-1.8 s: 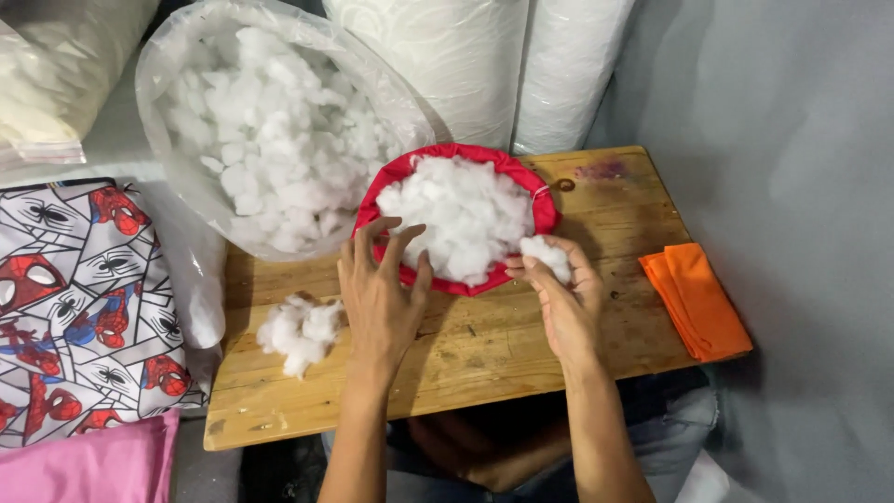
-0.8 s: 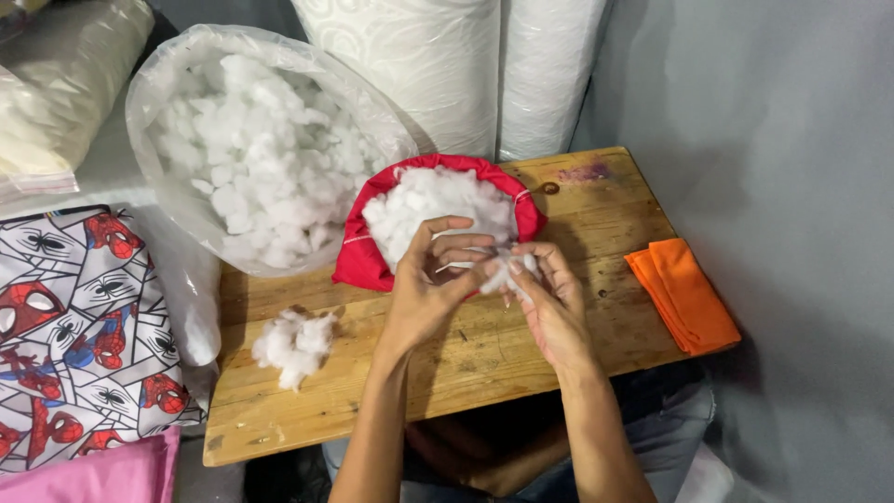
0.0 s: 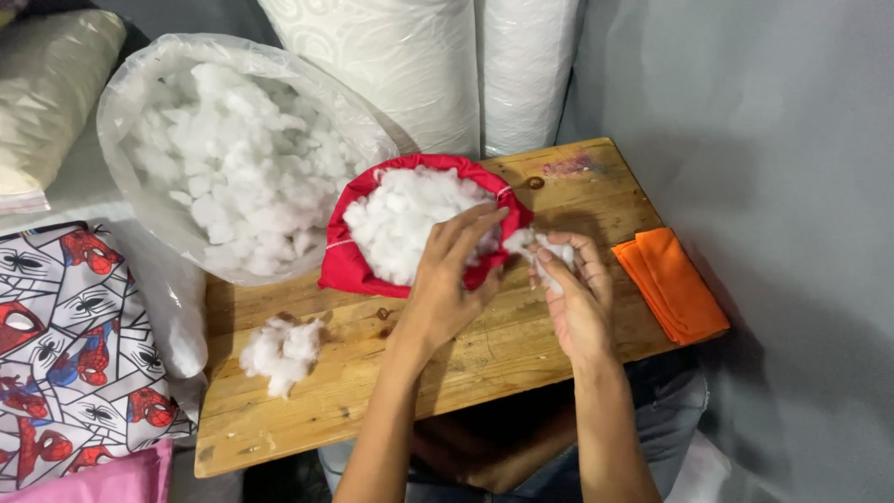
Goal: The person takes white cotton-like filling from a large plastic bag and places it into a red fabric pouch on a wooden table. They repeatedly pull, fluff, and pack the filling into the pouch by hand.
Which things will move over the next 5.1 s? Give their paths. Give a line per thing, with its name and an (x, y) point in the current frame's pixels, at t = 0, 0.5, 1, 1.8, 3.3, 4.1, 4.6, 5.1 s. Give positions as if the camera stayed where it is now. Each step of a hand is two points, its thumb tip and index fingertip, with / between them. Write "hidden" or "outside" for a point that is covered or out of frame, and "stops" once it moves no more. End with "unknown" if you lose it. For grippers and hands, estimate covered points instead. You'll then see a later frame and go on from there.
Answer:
white filling clump: (552, 258) (595, 282) (621, 293) (510, 268) (541, 253) hidden hidden hidden
left hand: (495, 268)/(506, 211) (475, 240)/(484, 230) (477, 272)/(494, 252) (509, 259)/(501, 240) (461, 242)/(459, 220) (488, 288)/(483, 268) (486, 286)/(479, 268) (478, 278)/(475, 265)
right hand: (541, 250)/(551, 236) (578, 282)/(590, 259) (633, 312)/(612, 253) (516, 277)/(530, 253) (529, 258)/(547, 247) (485, 231)/(490, 218) (504, 253)/(494, 232) (504, 224)/(516, 209)

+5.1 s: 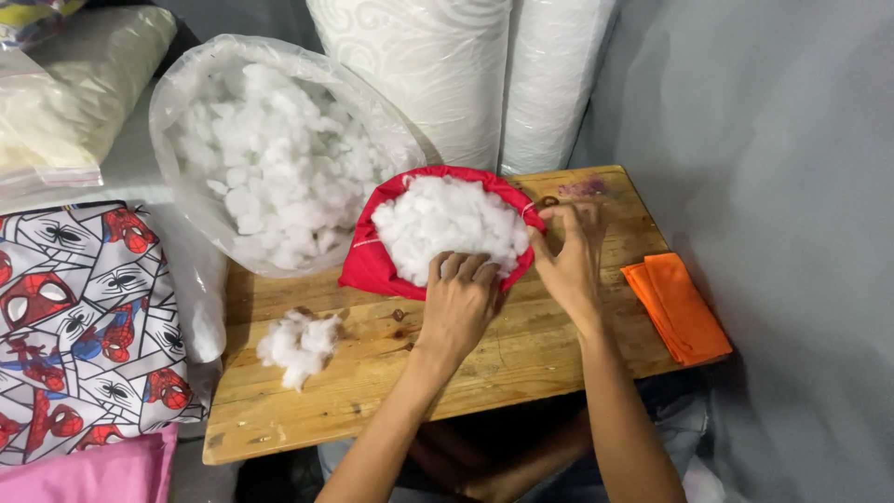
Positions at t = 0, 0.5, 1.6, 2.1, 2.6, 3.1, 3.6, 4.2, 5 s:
white filling clump: (298, 347) (298, 347) (298, 347) (302, 336) (370, 341) (403, 338) (383, 334) (410, 349) (389, 338)
left hand: (498, 284)/(496, 270) (485, 285)/(484, 271) (432, 289)/(434, 276) (317, 337)/(265, 310) (386, 346)/(367, 325) (411, 344)/(400, 330) (386, 344)/(379, 334) (418, 360)/(413, 344) (392, 350)/(383, 342)
right hand: (527, 234)/(539, 220) (520, 225)/(535, 205) (509, 276)/(538, 220) (496, 274)/(531, 218) (411, 343)/(404, 316) (438, 342)/(433, 317) (450, 349)/(446, 343) (434, 357)/(425, 339) (490, 240)/(491, 217)

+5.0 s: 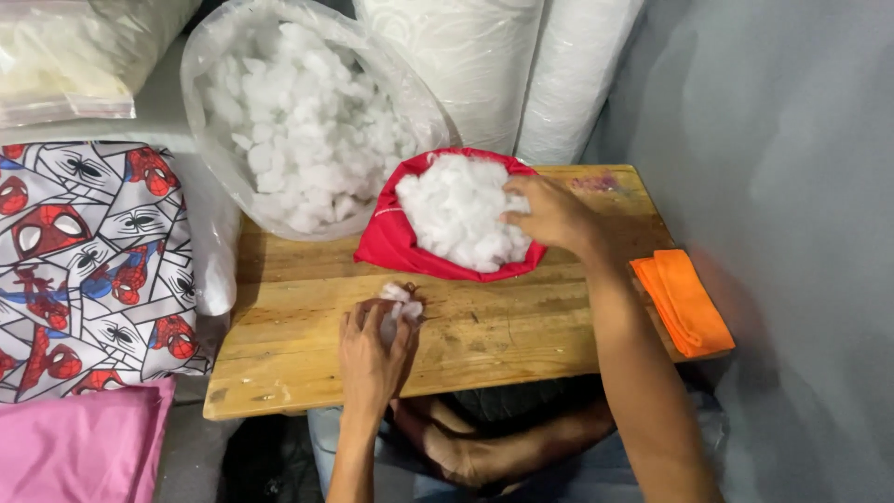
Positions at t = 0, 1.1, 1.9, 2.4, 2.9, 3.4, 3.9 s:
white filling clump: (398, 310) (407, 310) (412, 320) (409, 321) (406, 317) (403, 320) (409, 326)
left hand: (402, 320)/(393, 312) (411, 330)/(406, 288) (410, 311)/(403, 307) (407, 321)/(405, 306) (402, 319)/(401, 295) (404, 318)/(401, 294) (406, 323)/(411, 292)
right hand: (507, 218)/(508, 197) (457, 287)/(444, 278) (521, 256)/(525, 242) (522, 227)/(517, 216) (490, 285)/(472, 279) (432, 318)/(418, 304) (480, 319)/(474, 312)

